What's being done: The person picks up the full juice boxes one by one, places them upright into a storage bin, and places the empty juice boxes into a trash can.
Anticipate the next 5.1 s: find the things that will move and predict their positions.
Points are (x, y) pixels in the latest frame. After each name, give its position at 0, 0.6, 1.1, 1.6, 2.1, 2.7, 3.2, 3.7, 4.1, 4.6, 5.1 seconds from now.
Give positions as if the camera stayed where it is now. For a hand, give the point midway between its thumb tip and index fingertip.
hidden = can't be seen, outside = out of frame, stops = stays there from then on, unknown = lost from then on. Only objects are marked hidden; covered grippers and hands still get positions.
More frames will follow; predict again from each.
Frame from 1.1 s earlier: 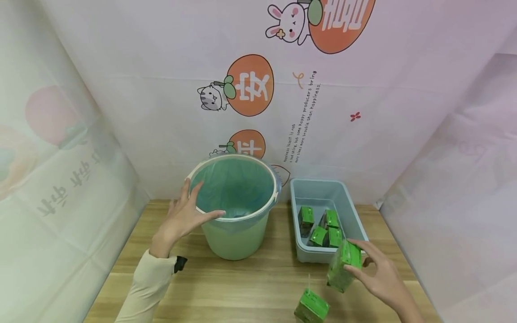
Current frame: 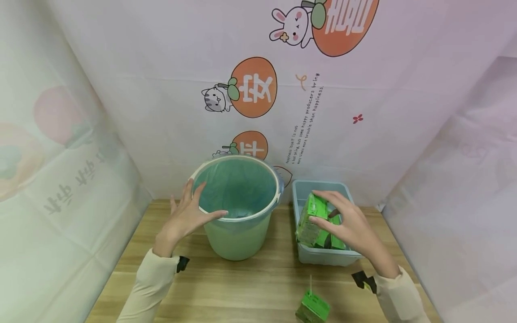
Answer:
green juice box with straw: (312, 219) (295, 200) (278, 185) (261, 180) (252, 186) hidden hidden hidden hidden hidden hidden
right hand: (316, 205) (299, 186) (280, 171) (262, 167) (256, 172) unknown

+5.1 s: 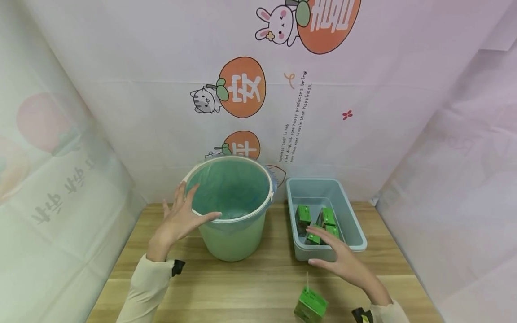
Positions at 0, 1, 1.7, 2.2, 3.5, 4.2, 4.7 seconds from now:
green juice box with straw: (310, 307) (310, 307) (310, 307) (310, 307) (311, 307) (312, 295) (314, 273)
right hand: (312, 244) (313, 282) (310, 289) (310, 289) (309, 300) (312, 284) (315, 259)

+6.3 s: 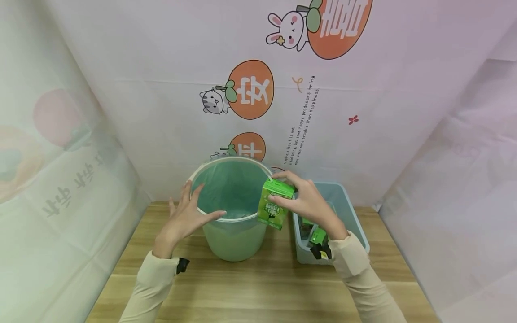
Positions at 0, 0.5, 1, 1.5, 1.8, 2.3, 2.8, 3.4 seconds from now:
green juice box with straw: (275, 204) (262, 190) (253, 187) (242, 184) (237, 199) (230, 211) stops
right hand: (276, 188) (262, 175) (253, 172) (242, 169) (241, 168) (244, 170) (250, 174) (258, 182)

